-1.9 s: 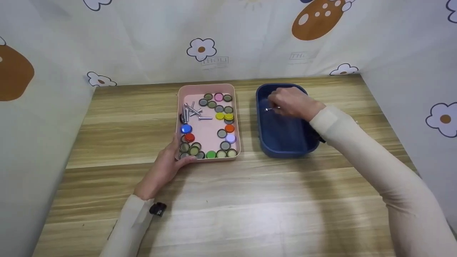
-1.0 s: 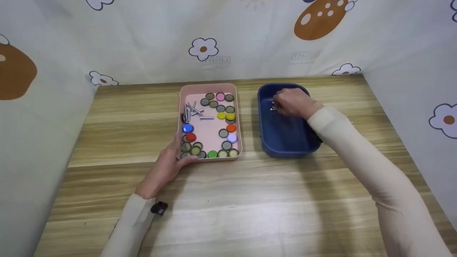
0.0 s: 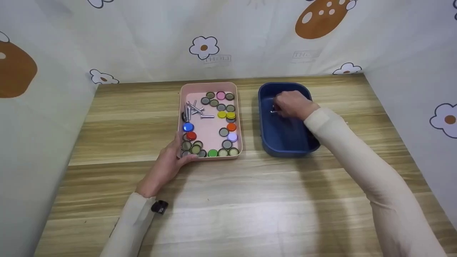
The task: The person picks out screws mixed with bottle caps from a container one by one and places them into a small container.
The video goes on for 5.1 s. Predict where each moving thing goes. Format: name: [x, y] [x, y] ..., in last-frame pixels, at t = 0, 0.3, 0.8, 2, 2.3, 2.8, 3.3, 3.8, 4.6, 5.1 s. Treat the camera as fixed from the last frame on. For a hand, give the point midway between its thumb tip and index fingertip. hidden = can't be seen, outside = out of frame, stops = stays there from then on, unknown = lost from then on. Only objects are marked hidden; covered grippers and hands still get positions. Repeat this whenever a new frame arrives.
right hand: [276, 112] [279, 113] [277, 113] [260, 103] [250, 100] [232, 102] [222, 106] [214, 106] [206, 111] [207, 116]

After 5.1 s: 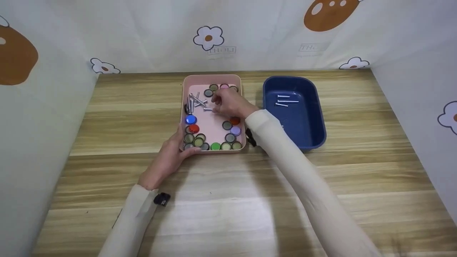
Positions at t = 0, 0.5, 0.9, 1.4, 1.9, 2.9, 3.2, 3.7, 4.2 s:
medium silver screw: [210, 110] [210, 110] [211, 110] [211, 111] [210, 105] [219, 93] [228, 92] [250, 90] [272, 91]
right hand: [210, 108] [211, 112] [211, 113] [212, 112] [212, 108] [222, 95] [231, 94] [251, 92] [273, 94]

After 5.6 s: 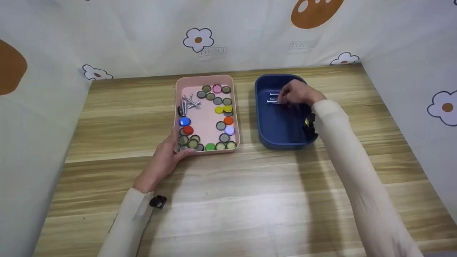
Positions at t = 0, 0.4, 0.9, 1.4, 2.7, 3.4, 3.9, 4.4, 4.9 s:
right hand: [278, 104] [278, 108] [278, 108] [279, 109] [277, 100] [268, 96] [259, 96] [249, 96] [239, 98]

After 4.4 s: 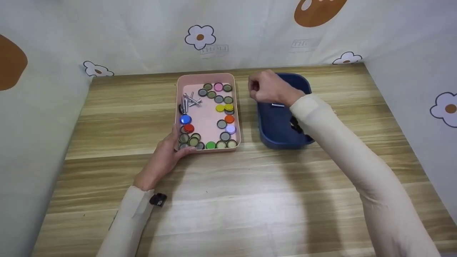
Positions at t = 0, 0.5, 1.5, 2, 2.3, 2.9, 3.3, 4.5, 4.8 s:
right hand: [250, 94] [241, 96] [221, 100] [211, 102] [206, 102] [199, 102] [198, 101] [198, 104] [199, 104]

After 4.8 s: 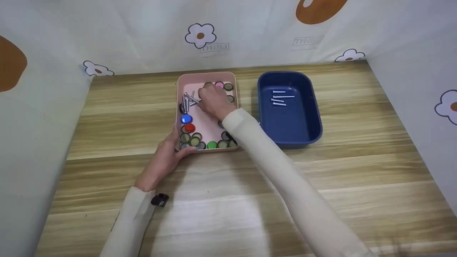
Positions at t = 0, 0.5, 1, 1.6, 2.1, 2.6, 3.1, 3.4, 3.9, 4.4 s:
long silver screw: [193, 99] [192, 99] [193, 99] [194, 95] [199, 90] [206, 89] [212, 87] [215, 85] [222, 84] [234, 84]
right hand: [200, 103] [198, 103] [198, 104] [203, 97] [206, 90] [214, 91] [218, 89] [221, 88] [229, 87] [242, 88]

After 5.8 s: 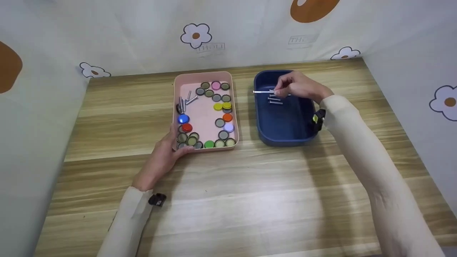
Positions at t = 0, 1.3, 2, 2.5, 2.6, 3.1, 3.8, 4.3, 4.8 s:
long silver screw: [265, 92] [274, 105] [279, 107] [278, 107] stops
right hand: [273, 96] [282, 106] [291, 109] [290, 109] [291, 109] [287, 105] [272, 88] [259, 84] [245, 86]

